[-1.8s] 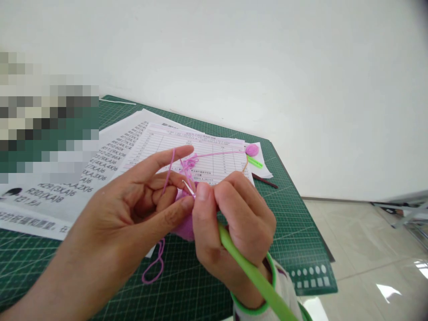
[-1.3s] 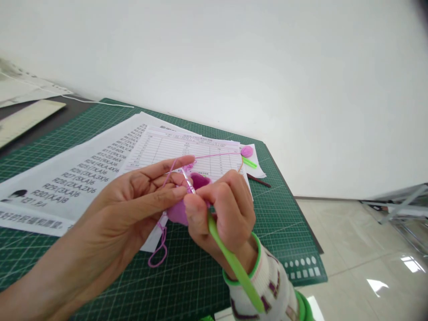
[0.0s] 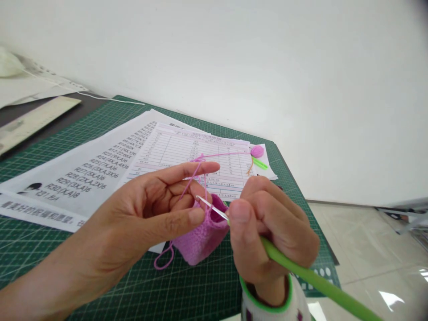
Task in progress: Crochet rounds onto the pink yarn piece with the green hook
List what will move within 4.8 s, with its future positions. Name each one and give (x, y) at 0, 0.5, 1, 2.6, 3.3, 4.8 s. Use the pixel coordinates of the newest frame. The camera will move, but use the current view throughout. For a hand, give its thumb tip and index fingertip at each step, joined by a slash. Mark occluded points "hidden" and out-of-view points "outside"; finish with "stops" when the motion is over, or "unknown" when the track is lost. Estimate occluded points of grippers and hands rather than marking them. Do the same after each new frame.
green-handled crochet hook: (281, 259) (267, 259) (269, 259) (283, 254) (293, 235) (262, 270)
pink crocheted piece: (201, 233) (196, 220) (198, 226) (197, 236) (192, 239) (187, 216)
left hand: (203, 209)/(209, 164) (190, 178)/(197, 140) (201, 204)/(195, 141) (196, 210)/(201, 155) (203, 208)/(206, 157) (194, 180)/(193, 146)
right hand: (239, 200)/(249, 248) (225, 202)/(207, 203) (213, 203)/(206, 215) (239, 196)/(219, 223) (239, 200)/(217, 223) (227, 217)/(215, 230)

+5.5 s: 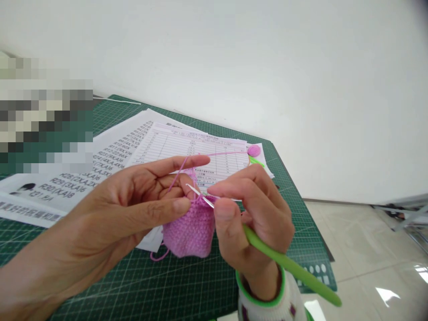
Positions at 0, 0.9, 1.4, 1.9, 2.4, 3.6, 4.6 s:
green-handled crochet hook: (261, 247) (222, 257) (270, 263) (282, 239) (256, 255) (250, 218) (240, 206)
pink crocheted piece: (189, 227) (186, 204) (191, 227) (193, 229) (192, 226) (182, 234) (182, 232)
left hand: (193, 199)/(198, 159) (194, 187)/(188, 151) (182, 199)/(190, 157) (193, 204)/(200, 160) (199, 207)/(201, 157) (197, 193)/(192, 143) (185, 177)/(180, 135)
right hand: (225, 198)/(211, 203) (194, 189)/(200, 203) (242, 201)/(232, 240) (245, 194)/(239, 234) (228, 197)/(220, 219) (178, 202)/(207, 214) (201, 224)/(206, 218)

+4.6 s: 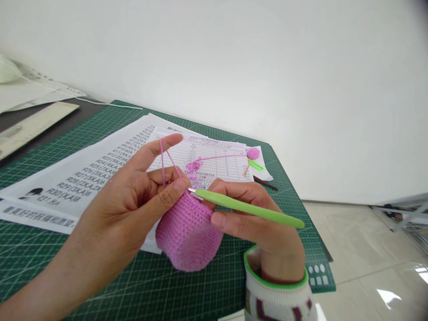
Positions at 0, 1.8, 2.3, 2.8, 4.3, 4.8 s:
green-handled crochet hook: (242, 207) (210, 164) (226, 143) (225, 148) (247, 178) (259, 175)
pink crocheted piece: (189, 232) (189, 190) (201, 170) (201, 174) (202, 186) (209, 184)
left hand: (191, 180)/(184, 140) (179, 151)/(179, 141) unknown

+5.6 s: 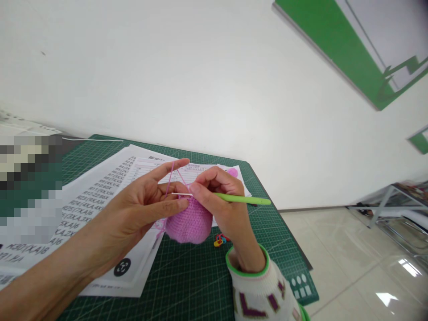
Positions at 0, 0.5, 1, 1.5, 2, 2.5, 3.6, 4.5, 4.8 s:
green-handled crochet hook: (224, 197) (231, 208) (228, 204) (229, 208) (232, 211) (243, 212) (254, 220) (244, 236) (211, 245)
pink crocheted piece: (189, 221) (189, 224) (190, 227) (188, 225) (188, 224) (193, 233) (190, 242) (193, 226) (184, 211)
left hand: (198, 200)/(189, 161) (195, 204)/(187, 163) (196, 202)/(188, 162) (195, 206)/(188, 164) (197, 204)/(189, 163) (196, 204)/(192, 167) (195, 208)/(190, 166) (198, 204)/(190, 167) (196, 209)/(177, 159)
right hand: (185, 189)/(195, 194) (201, 183)/(201, 207) (196, 187)/(196, 211) (195, 187)/(197, 202) (198, 185)/(199, 207) (212, 192)/(203, 216) (215, 205)/(205, 228) (200, 205)/(210, 226) (190, 197)/(193, 215)

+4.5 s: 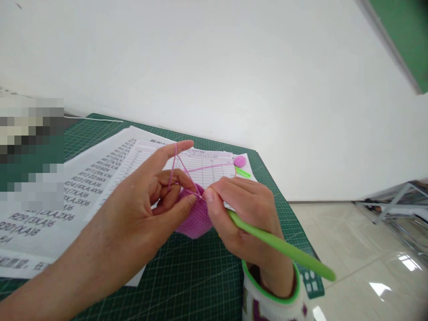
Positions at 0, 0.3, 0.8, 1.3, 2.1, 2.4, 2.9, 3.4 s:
green-handled crochet hook: (257, 233) (216, 241) (238, 252) (266, 241) (243, 223) (227, 241) (236, 220) (218, 250)
pink crocheted piece: (195, 217) (184, 199) (184, 214) (188, 221) (193, 221) (188, 216) (192, 215) (180, 215)
left hand: (201, 192)/(192, 148) (198, 197)/(176, 137) (193, 179)/(186, 143) (195, 181)/(187, 145) (206, 189)/(195, 147) (205, 202)/(186, 147) (203, 201)/(186, 139) (200, 190)/(184, 145)
right hand: (204, 193)/(215, 218) (190, 182)/(194, 204) (203, 203)/(194, 202) (213, 196)/(237, 236) (206, 182)/(215, 216) (195, 183)/(204, 215) (207, 180)/(215, 211) (197, 194)/(196, 210)

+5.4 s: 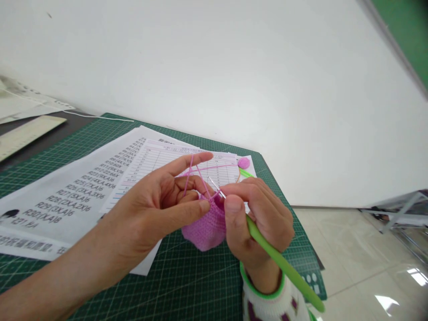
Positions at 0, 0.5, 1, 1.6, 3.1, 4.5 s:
green-handled crochet hook: (262, 241) (254, 242) (268, 245) (272, 243) (252, 245) (281, 250)
left hand: (214, 196)/(209, 155) (217, 195)/(201, 135) (217, 199)/(201, 137) (214, 195)/(208, 147) (205, 205)/(200, 144) (207, 195)/(200, 150)
right hand: (232, 195)/(220, 203) (217, 202)/(209, 200) (237, 192)/(224, 208) (234, 195)/(225, 215) (210, 189)/(217, 217) (232, 208)/(226, 233)

